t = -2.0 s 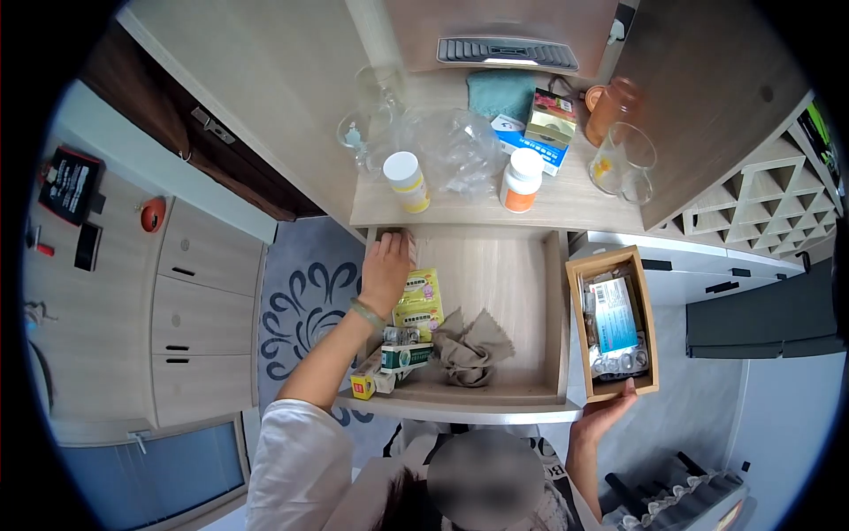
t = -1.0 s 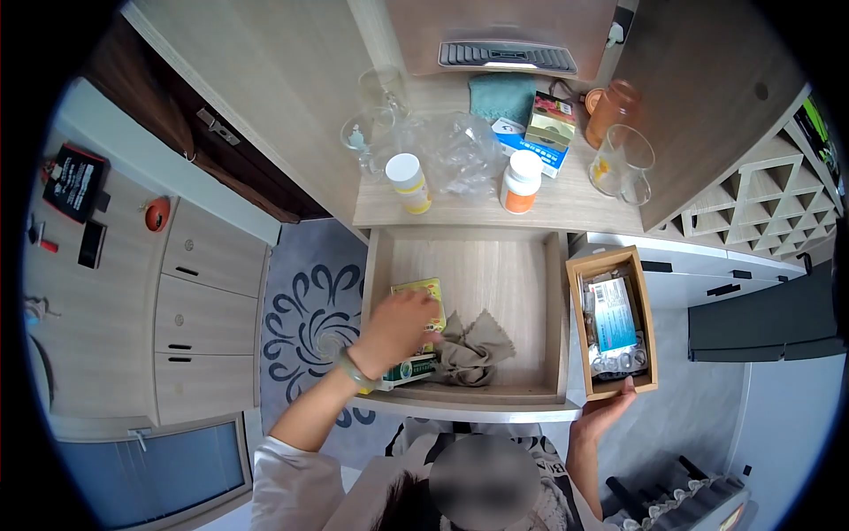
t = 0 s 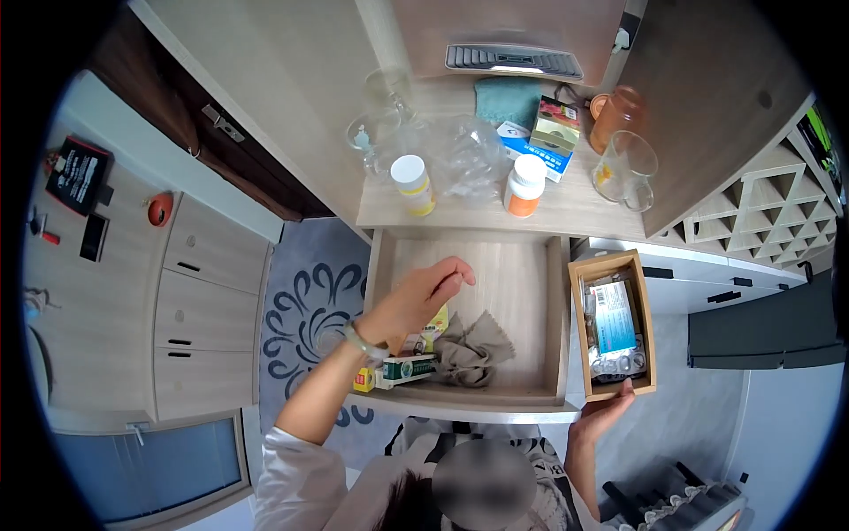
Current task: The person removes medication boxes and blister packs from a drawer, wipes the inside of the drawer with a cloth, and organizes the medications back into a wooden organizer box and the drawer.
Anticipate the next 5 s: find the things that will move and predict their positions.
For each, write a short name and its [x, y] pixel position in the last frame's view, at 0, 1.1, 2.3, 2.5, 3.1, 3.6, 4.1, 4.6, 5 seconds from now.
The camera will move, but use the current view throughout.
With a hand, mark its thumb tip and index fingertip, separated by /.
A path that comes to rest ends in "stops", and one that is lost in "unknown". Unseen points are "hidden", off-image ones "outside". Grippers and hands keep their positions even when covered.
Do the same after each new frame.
wooden organizer box: [612, 325] [612, 323] [603, 327] [603, 326] [604, 328] [602, 331] [603, 332] [693, 370] [676, 394]
grey-brown cloth: [471, 352] [471, 352] [491, 262] [451, 249] [493, 271] [516, 273] [524, 380] [638, 411] [518, 353]
blue-white medicine box with blister packs: [613, 328] [614, 326] [604, 327] [603, 326] [602, 328] [601, 330] [602, 330] [692, 359] [679, 390]
left hand: [460, 286]/[462, 285] [409, 249]/[406, 246] [489, 282]/[510, 258] [451, 267]/[456, 254] [490, 276]/[503, 254] [520, 291]/[535, 271] [524, 377]/[530, 377] [648, 405]/[635, 398] [528, 366]/[529, 360]
right hand: [631, 386]/[625, 368] [630, 383]/[622, 364] [609, 385]/[605, 377] [605, 384]/[605, 377] [603, 383]/[605, 377] [596, 385]/[600, 379] [599, 391]/[603, 385] [689, 425]/[685, 405] [673, 442]/[668, 424]

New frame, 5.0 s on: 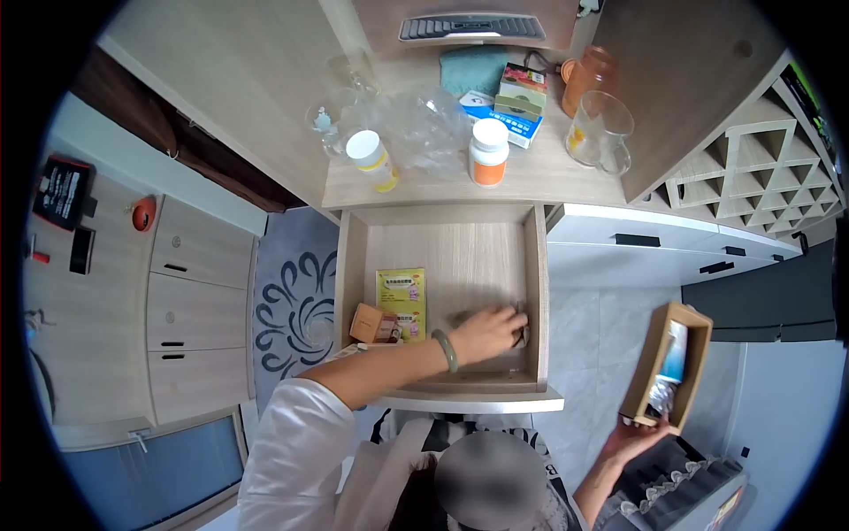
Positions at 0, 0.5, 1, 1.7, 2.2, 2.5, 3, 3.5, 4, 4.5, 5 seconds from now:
wooden organizer box: [669, 368] [590, 317] [588, 315] [587, 315] [639, 328] [600, 317] [602, 314] [591, 312] [588, 306] stops
grey-brown cloth: [497, 329] [499, 369] [455, 350] [496, 356] [483, 327] [488, 342] [544, 333] [376, 241] [430, 227] [480, 236] [470, 268]
blue-white medicine box with blister packs: [671, 364] [588, 309] [586, 308] [586, 308] [640, 324] [602, 310] [604, 308] [592, 304] [589, 298] stops
left hand: [508, 342]/[509, 336] [493, 370]/[494, 370] [452, 344]/[454, 345] [502, 372]/[511, 376] [484, 338]/[509, 336] [506, 379]/[507, 377] [541, 308]/[544, 314] [402, 250]/[396, 227] [446, 256]/[434, 234] [483, 256]/[465, 244] [458, 291]/[453, 279]
right hand: [667, 420]/[661, 400] [606, 371]/[590, 355] [605, 368]/[589, 352] [600, 369]/[587, 352] [644, 388]/[637, 367] [615, 374]/[607, 356] [613, 371]/[602, 353] [608, 365]/[598, 349] [604, 357]/[591, 342] [600, 355]/[585, 340] [601, 361]/[584, 342]

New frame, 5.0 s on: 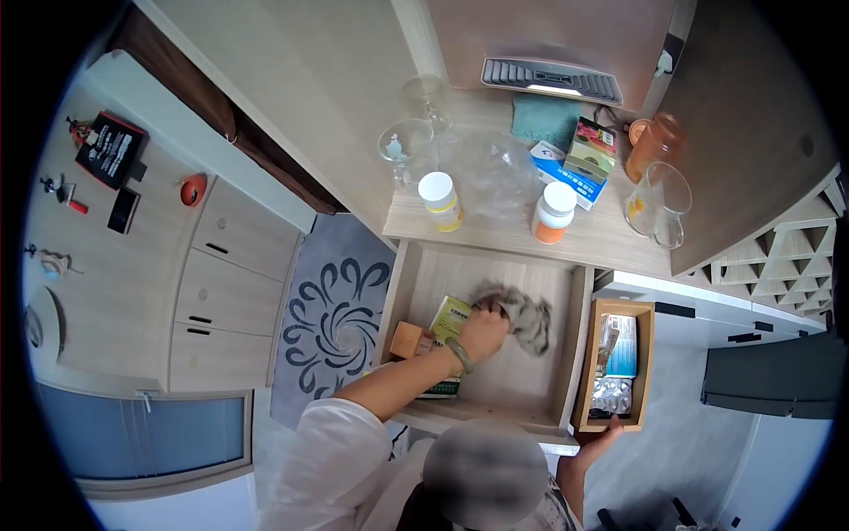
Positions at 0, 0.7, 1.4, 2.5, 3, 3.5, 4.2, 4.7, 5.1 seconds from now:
wooden organizer box: [614, 365] [613, 368] [613, 370] [635, 382] [644, 399] [638, 393] stops
grey-brown cloth: [515, 315] [508, 304] [538, 359] [585, 385] [523, 390] [538, 373] [486, 360] stops
blue-white medicine box with blister packs: [617, 360] [616, 363] [615, 364] [636, 377] [646, 395] [641, 388] stops
left hand: [499, 334]/[496, 322] [492, 310]/[502, 292] [535, 366]/[542, 356] [590, 374]/[590, 384] [526, 412]/[522, 410] [544, 373]/[536, 375] [525, 417]/[539, 417] [524, 414]/[537, 413] [536, 419]/[540, 419]
right hand: [619, 423]/[607, 402] [617, 422]/[605, 403] [614, 425]/[606, 409] [631, 438]/[630, 420] [641, 449]/[642, 433] [638, 441]/[638, 425] [635, 445]/[636, 430] unknown

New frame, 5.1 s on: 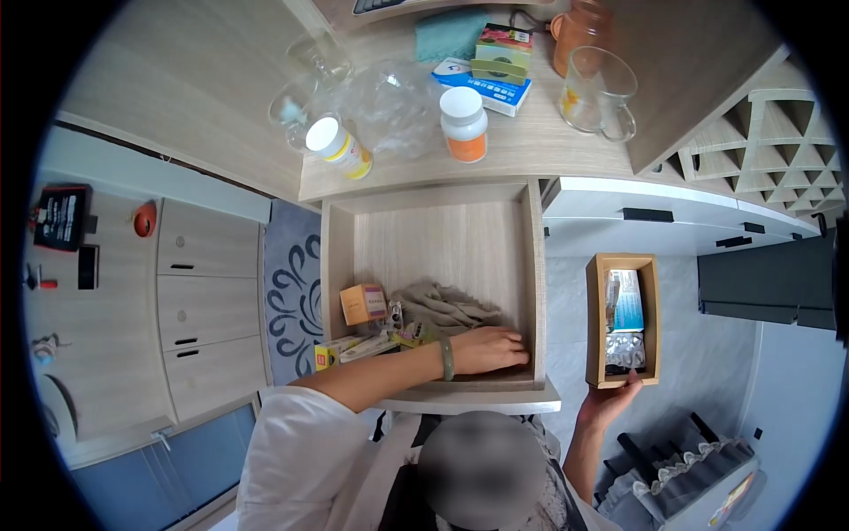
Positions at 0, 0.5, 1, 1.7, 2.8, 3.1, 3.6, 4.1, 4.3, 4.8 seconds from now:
wooden organizer box: [624, 320] [621, 320] [619, 320] [679, 344] [646, 311] [653, 299] [402, 303] [226, 338] [254, 349] [262, 345]
grey-brown cloth: [446, 308] [446, 308] [446, 308] [446, 308] [424, 242] [439, 239] [418, 256] [398, 273] [393, 259] [397, 304]
blue-white medicine box with blister packs: [625, 315] [622, 316] [621, 316] [682, 342] [650, 308] [657, 293] [395, 297] [225, 340] [252, 351] [262, 345]
left hand: [509, 363]/[515, 362] [509, 357]/[507, 349] [507, 354]/[512, 345] [515, 362]/[543, 340] [409, 271]/[410, 266] [439, 296]/[436, 261] [358, 344]/[341, 303] [211, 387]/[225, 359] [241, 396]/[252, 371] [247, 388]/[262, 364]
right hand: [634, 374]/[631, 355] [632, 374]/[629, 356] [633, 376]/[629, 357] [680, 397]/[674, 380] [658, 369]/[653, 350] [667, 363]/[663, 342] [505, 369]/[497, 324] [408, 311]/[386, 286] [410, 279]/[384, 261] [421, 322]/[385, 315]

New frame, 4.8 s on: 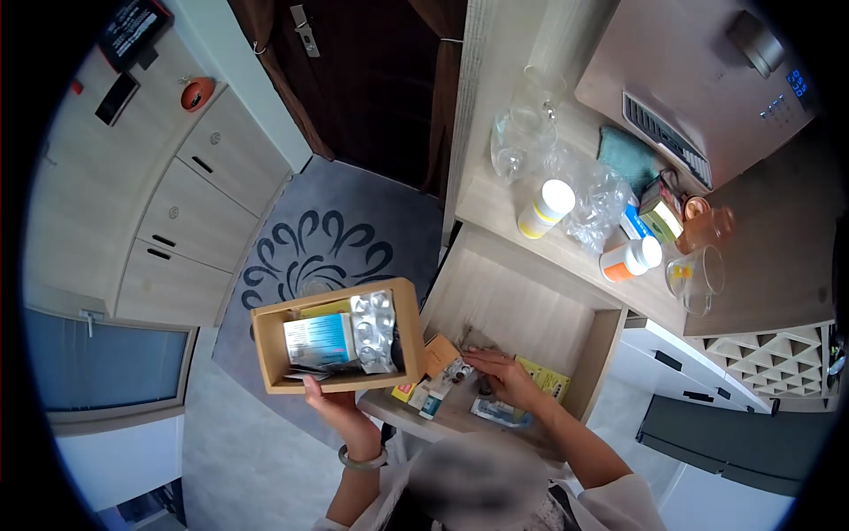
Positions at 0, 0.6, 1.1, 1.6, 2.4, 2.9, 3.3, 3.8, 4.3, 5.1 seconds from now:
wooden organizer box: [338, 337] [354, 364] [350, 362] [351, 362] [353, 362] [352, 361] [354, 362] [359, 362] [354, 360] [355, 355]
grey-brown cloth: [480, 353] [486, 357] [490, 351] [494, 280] [455, 324] [473, 326] [500, 292] [494, 284] [469, 343] [482, 361]
small orange box: [439, 354] [439, 354] [541, 312] [574, 328] [574, 328] [574, 328] [574, 328] [574, 328] [574, 328] [539, 319]
blue-white medicine box with blister packs: [337, 337] [353, 358] [350, 357] [351, 357] [352, 357] [352, 355] [352, 355] [358, 358] [354, 355] [355, 351]
left hand: [303, 382]/[317, 354] [313, 405]/[321, 369] [311, 406]/[323, 371] [312, 405]/[325, 369] [312, 399]/[322, 363] [314, 399]/[321, 364] [311, 399]/[323, 364] [315, 401]/[325, 363] [313, 396]/[324, 362] [314, 390]/[324, 356]
right hand: [492, 376]/[467, 358] [495, 375]/[474, 333] [537, 333]/[555, 304] [505, 296]/[501, 272] [471, 336]/[449, 319] [491, 350]/[478, 332] [511, 323]/[503, 292] [492, 299]/[498, 269] [485, 348]/[467, 333] [538, 339]/[551, 300]

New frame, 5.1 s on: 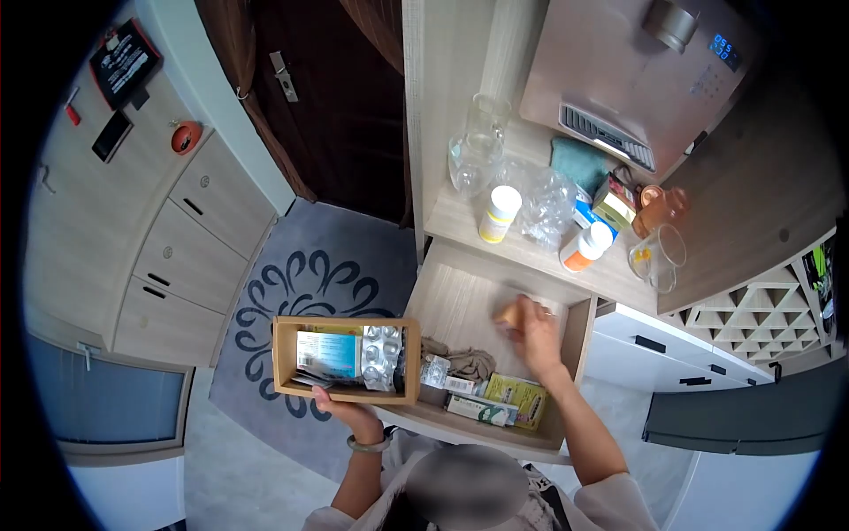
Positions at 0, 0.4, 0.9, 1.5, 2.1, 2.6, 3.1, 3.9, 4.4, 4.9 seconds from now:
wooden organizer box: [346, 360] [347, 359] [347, 359] [377, 348] [513, 368] [518, 374] [521, 376] [546, 375] [573, 370] [555, 374]
grey-brown cloth: [464, 361] [463, 365] [483, 358] hidden hidden hidden hidden hidden hidden hidden
small orange box: [512, 316] [440, 302] stops
blue-white medicine box with blister packs: [346, 356] [347, 356] [346, 354] [372, 342] [526, 376] [531, 383] [529, 378] [522, 379] [459, 373] [438, 363]
left hand: [310, 391]/[318, 364] [311, 389]/[320, 362] [312, 389]/[323, 364] [328, 382]/[344, 367] [502, 379]/[526, 348] [504, 393]/[529, 353] [539, 403]/[545, 350] [531, 399]/[524, 362] [489, 403]/[506, 369] [571, 425]/[572, 370]
right hand: [515, 336]/[521, 298] [469, 368]/[464, 355] [493, 365]/[479, 357] [479, 386]/[477, 331] [567, 395]/[577, 362] [567, 400]/[584, 368] [566, 401]/[588, 369] [586, 396]/[603, 373] [623, 403]/[633, 379] [605, 405]/[623, 376]

